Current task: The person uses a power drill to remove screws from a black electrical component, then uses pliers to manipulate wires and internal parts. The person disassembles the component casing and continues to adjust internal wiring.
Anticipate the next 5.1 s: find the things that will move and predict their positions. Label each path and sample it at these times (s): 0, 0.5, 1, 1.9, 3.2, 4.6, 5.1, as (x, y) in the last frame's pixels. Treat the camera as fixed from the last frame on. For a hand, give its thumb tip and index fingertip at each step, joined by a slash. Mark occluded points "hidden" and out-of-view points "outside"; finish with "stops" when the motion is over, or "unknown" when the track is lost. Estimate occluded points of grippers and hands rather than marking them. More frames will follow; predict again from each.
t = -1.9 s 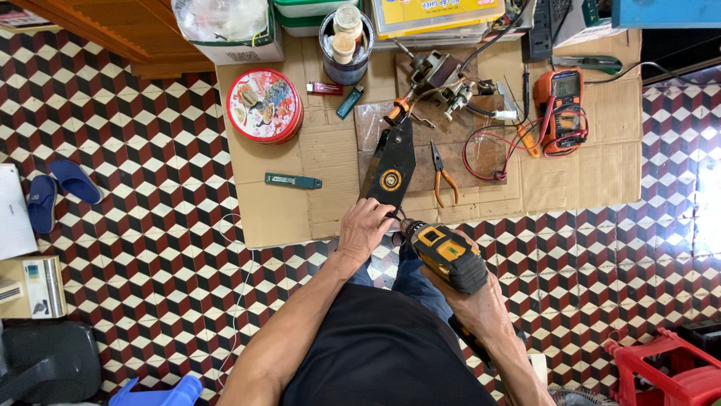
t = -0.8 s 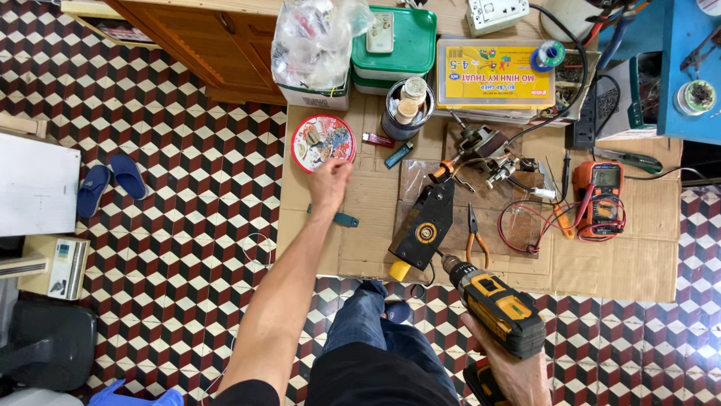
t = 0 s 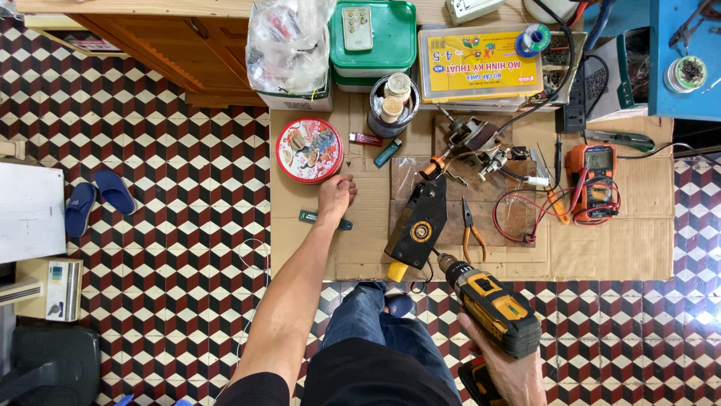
yellow and black cordless drill: (496, 308) (464, 299) (458, 295) (459, 298) (445, 289) (642, 308) (649, 267)
black electrical component with yellow knob: (420, 224) (416, 218) (414, 220) (415, 221) (411, 221) (413, 208) (430, 222)
left hand: (349, 178)/(355, 175) (398, 254)/(379, 230) (401, 251)/(390, 230) (401, 254)/(388, 230) (399, 254)/(388, 234) (409, 241)/(379, 206) (385, 228)/(386, 231)
right hand: (460, 324)/(471, 318) (437, 319)/(443, 317) (430, 317)/(438, 316) (432, 319)/(443, 315) (424, 314)/(428, 302) (606, 299)/(610, 285) (619, 273)/(612, 264)

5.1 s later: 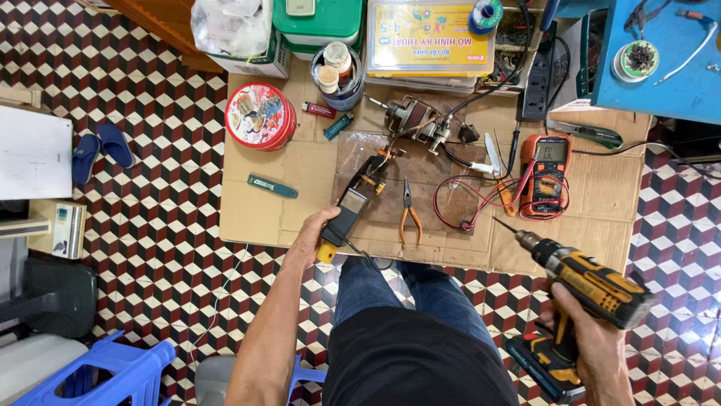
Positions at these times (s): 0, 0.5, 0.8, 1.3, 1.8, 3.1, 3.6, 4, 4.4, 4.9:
yellow and black cordless drill: (591, 288) (534, 296) (456, 278) (431, 258) (431, 255) (434, 249) (435, 258) (479, 285) (521, 304) (632, 315)
black electrical component with yellow knob: (351, 206) (363, 208) (364, 207) (369, 201) (369, 200) (368, 197) (371, 206) (349, 203) (349, 203) (360, 203)
left hand: (335, 209)/(343, 212) (334, 206)/(344, 213) (345, 203)/(336, 194) (372, 206)/(348, 180) (371, 207)/(346, 179) (367, 209)/(340, 173) (371, 211)/(368, 205) (328, 162)/(326, 159) (322, 181)/(317, 175) (333, 213)/(331, 205)
right hand: (556, 289)/(556, 278) (503, 305)/(499, 301) (431, 294)/(434, 296) (403, 271)/(411, 269) (403, 268)/(410, 265) (405, 260)/(408, 256) (407, 269)/(408, 266) (451, 288)/(452, 274) (502, 293)/(507, 283) (639, 296)/(614, 282)

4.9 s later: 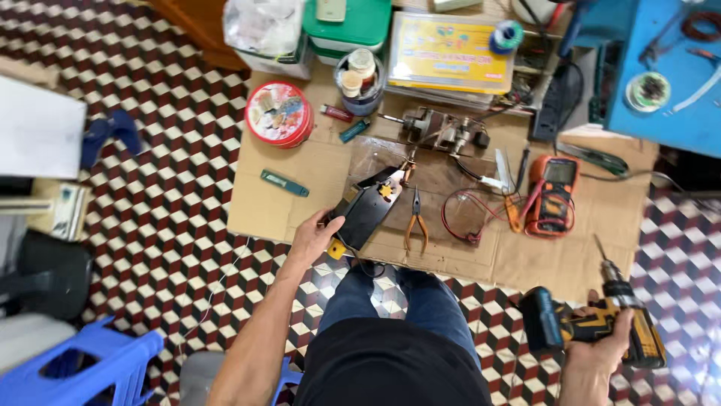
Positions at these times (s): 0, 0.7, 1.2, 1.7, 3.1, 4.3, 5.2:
yellow and black cordless drill: (629, 325) (617, 271) stops
black electrical component with yellow knob: (367, 212) (385, 211) (391, 224) (390, 225) (378, 210) (383, 215) (380, 216)
orange-handled needle-nose pliers: (416, 220) (416, 220) (416, 220) (416, 220) (416, 220) (443, 243) (400, 220)
left hand: (340, 221)/(336, 214) (377, 244)/(355, 231) (374, 253)/(358, 246) (370, 249)/(369, 252) (371, 185)/(371, 181) (383, 188)/(376, 191) (399, 250)/(357, 214)
right hand: (635, 307)/(610, 294) (543, 260)/(566, 258) (401, 249)/(413, 241) (404, 254)/(407, 248) (354, 246)/(379, 241) (433, 256)/(429, 253) (406, 222)/(400, 235)

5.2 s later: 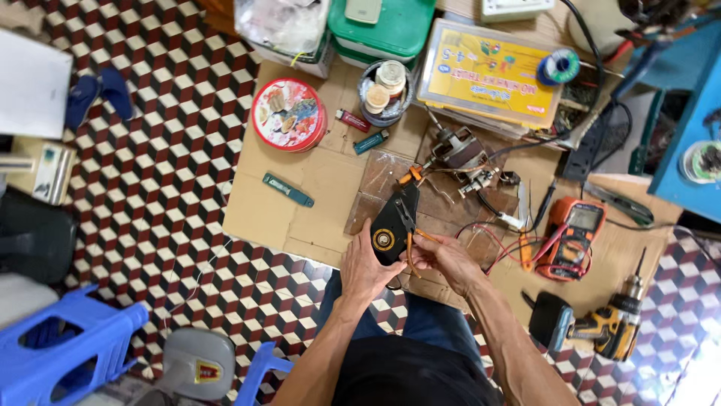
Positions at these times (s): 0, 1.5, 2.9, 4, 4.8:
orange-handled needle-nose pliers: (411, 233) (431, 200) (420, 213) (425, 206) (442, 198)
right hand: (417, 235)/(407, 247) (433, 198)/(450, 216) (420, 211)/(433, 230) (429, 204)/(440, 223) (430, 195)/(435, 213)

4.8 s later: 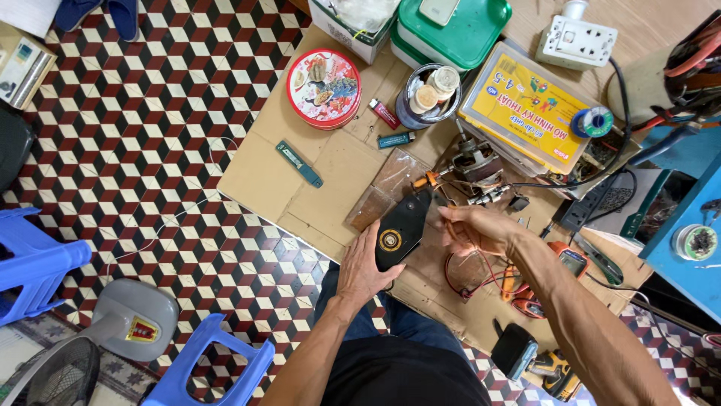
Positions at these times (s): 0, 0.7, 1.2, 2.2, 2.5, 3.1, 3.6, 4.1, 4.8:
black electrical component with yellow knob: (399, 231) (403, 224) (411, 235) (391, 240) (401, 229) (399, 232) (405, 229) (416, 221) (389, 220)
orange-handled needle-nose pliers: (453, 219) (389, 231) (389, 229) (437, 265) (442, 242) stops
left hand: (401, 268)/(374, 219) (392, 264)/(378, 226) (377, 271)/(379, 234) (405, 214)/(407, 200) (413, 202)/(410, 191) (412, 203)/(407, 195) (416, 192)/(406, 190) (416, 190)/(404, 193) (389, 183)/(384, 180)
right hand: (443, 213)/(442, 232) (389, 230)/(374, 233) (392, 222)/(372, 222) (437, 269)/(434, 278) (448, 273)/(461, 263) (424, 269)/(430, 256) (401, 281)/(411, 248) (393, 283)/(407, 251) (419, 252)/(424, 240)

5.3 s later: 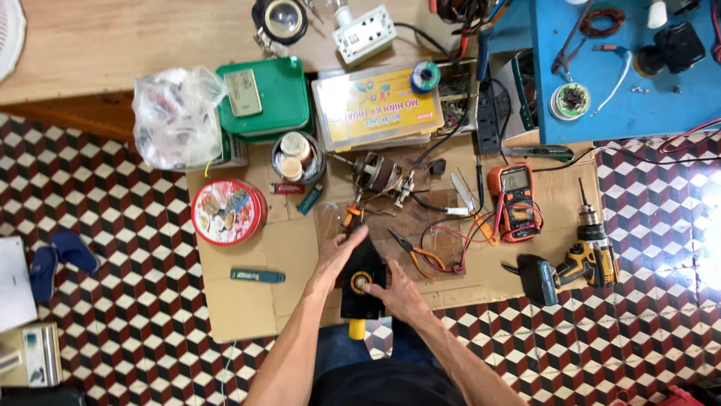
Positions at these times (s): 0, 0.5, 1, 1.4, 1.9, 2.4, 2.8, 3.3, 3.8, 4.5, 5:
black electrical component with yellow knob: (362, 275) (350, 274) (345, 285) (354, 282) (349, 290) (352, 285) (349, 283) (343, 287) (353, 280) (356, 288) (354, 274)
small metal electric motor: (382, 175) (382, 175) (394, 197) stops
clear plastic box with yellow label: (377, 107) (377, 107) (377, 107) (377, 107) (388, 150) (392, 138) (371, 92) (364, 87) stops
left hand: (361, 231)/(352, 242) (363, 239)/(354, 239) (364, 254)/(348, 246) (373, 253)/(349, 244) (367, 261)/(349, 254) (370, 263)/(347, 251) (364, 260)/(346, 253) (360, 260)/(342, 253) (363, 259)/(344, 250) (369, 264)/(344, 255) (363, 257)/(338, 243)
right hand: (366, 286)/(391, 256) (352, 289)/(379, 258) (355, 303)/(378, 268) (529, 264)/(533, 258) (438, 151)/(444, 150) (443, 134)/(441, 136) (422, 94)/(418, 102) (579, 254)/(581, 253) (567, 250)/(573, 246) (484, 218)/(491, 198) (487, 53)/(508, 31)

